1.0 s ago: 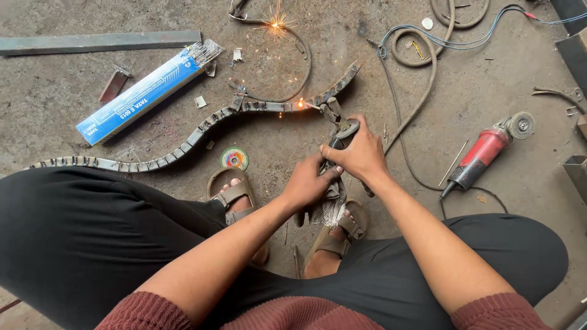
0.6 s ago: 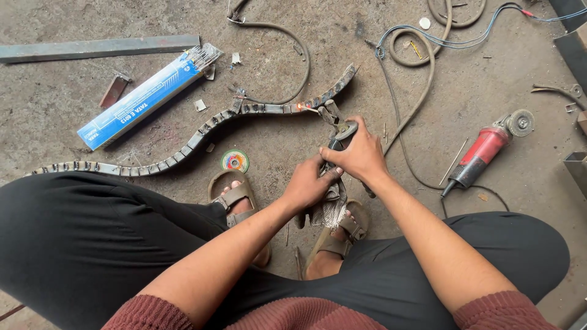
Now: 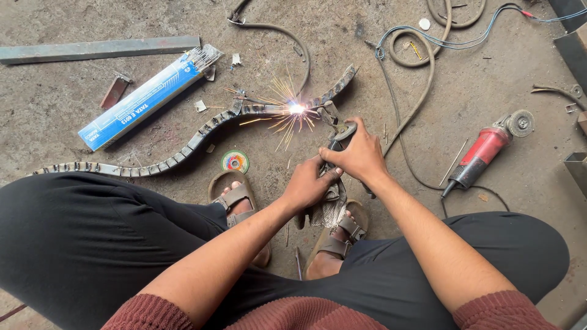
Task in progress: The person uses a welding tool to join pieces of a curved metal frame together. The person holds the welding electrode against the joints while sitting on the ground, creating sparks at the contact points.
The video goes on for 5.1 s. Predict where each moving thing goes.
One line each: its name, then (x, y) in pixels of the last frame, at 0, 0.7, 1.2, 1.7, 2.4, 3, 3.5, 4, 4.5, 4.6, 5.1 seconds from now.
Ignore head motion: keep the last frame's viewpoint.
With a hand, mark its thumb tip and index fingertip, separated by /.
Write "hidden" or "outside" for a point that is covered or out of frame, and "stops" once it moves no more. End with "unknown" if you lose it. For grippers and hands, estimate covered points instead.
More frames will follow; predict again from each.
welding electrode holder with rod: (343, 135) (342, 134) (342, 135) (360, 144) (366, 139) (353, 128) (347, 133) (346, 133) (345, 134) stops
right hand: (322, 153)/(349, 121) (323, 152)/(349, 121) (323, 155)/(350, 122) (337, 135)/(348, 130) (343, 130)/(352, 127) (334, 142)/(360, 113) (326, 151)/(353, 119) (325, 152)/(353, 120) (326, 152)/(353, 121) (326, 152)/(353, 122) (326, 155)/(347, 122)

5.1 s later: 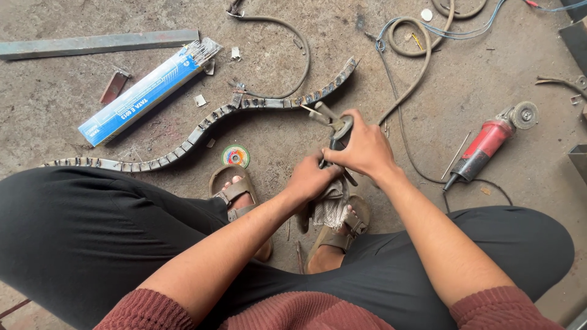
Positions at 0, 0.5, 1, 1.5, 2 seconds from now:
welding electrode holder with rod: (341, 130) (355, 124) (346, 127) stops
left hand: (340, 167)/(335, 155) (343, 162)/(333, 143) (339, 163)/(334, 153) stops
right hand: (327, 150)/(348, 117) (335, 131)/(362, 110) (324, 143)/(352, 113) stops

